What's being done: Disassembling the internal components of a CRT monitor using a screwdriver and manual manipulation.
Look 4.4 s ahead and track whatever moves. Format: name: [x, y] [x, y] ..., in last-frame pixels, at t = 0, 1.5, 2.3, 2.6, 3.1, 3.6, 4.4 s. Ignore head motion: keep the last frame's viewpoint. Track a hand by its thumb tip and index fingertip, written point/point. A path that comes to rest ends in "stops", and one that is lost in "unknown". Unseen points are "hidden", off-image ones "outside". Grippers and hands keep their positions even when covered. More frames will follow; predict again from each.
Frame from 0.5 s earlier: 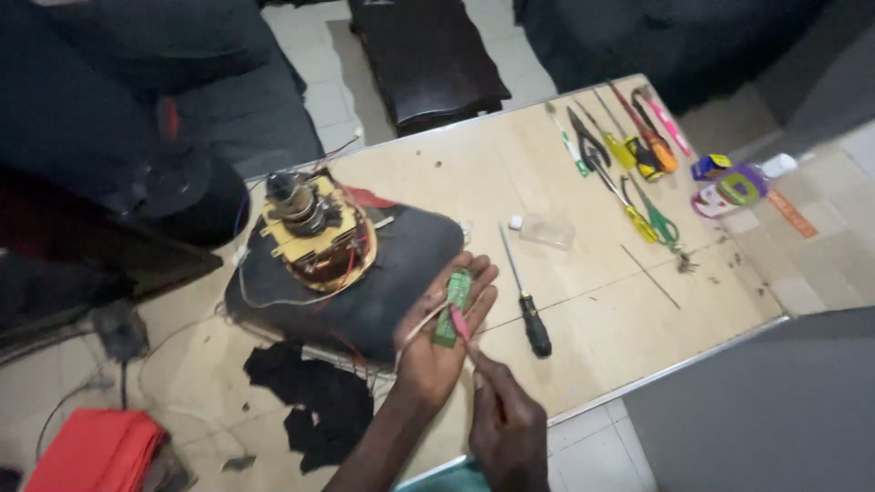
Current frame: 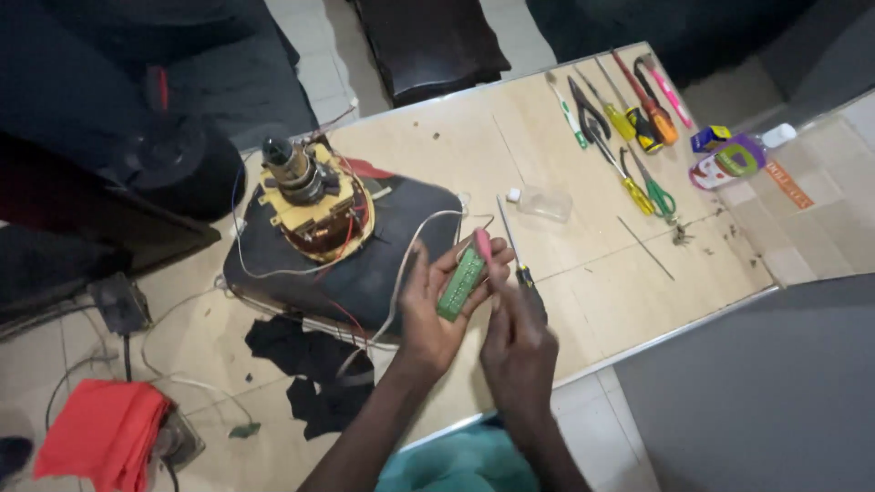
pink-red toothbrush: [489, 267] [512, 279] [474, 342] [474, 337] [466, 344] [464, 340] [460, 350]
left hand: [419, 247]/[483, 236] [439, 254]/[498, 240] [393, 238]/[470, 239] [410, 240]/[497, 238] [398, 239]/[494, 244] [409, 242]/[500, 247] [406, 246]/[501, 248]
right hand: [498, 314]/[491, 303] [518, 327]/[507, 318] [501, 367]/[483, 344] [502, 363]/[488, 341] [499, 370]/[481, 349] [506, 361]/[506, 377] [511, 357]/[498, 332]

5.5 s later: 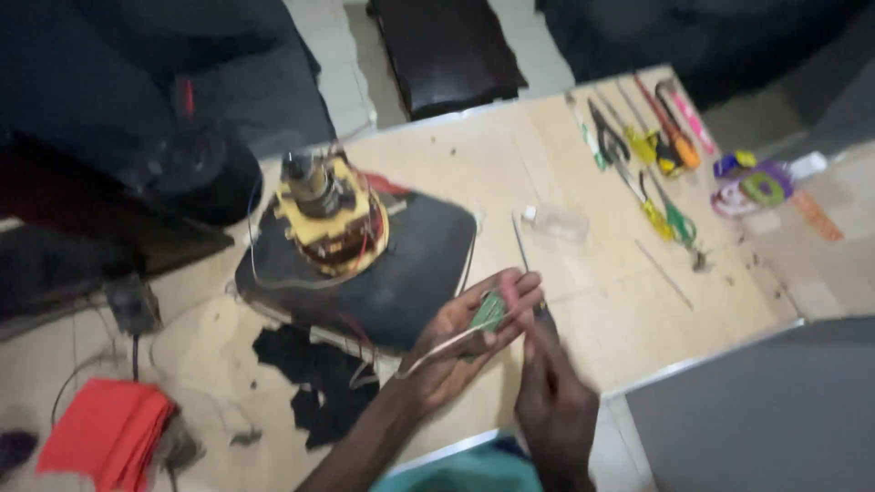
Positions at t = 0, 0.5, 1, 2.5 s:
small green circuit board with wire: [485, 317] [473, 311] [484, 314] [485, 339]
pink-red toothbrush: [520, 313] [508, 322] [511, 304] [605, 290]
left hand: [499, 337]/[516, 271] [493, 332]/[504, 262] [498, 347]/[509, 271] [501, 364]/[514, 291]
right hand: [528, 357]/[522, 328] [520, 352]/[514, 325] [518, 346]/[512, 317] [570, 316]/[564, 313]

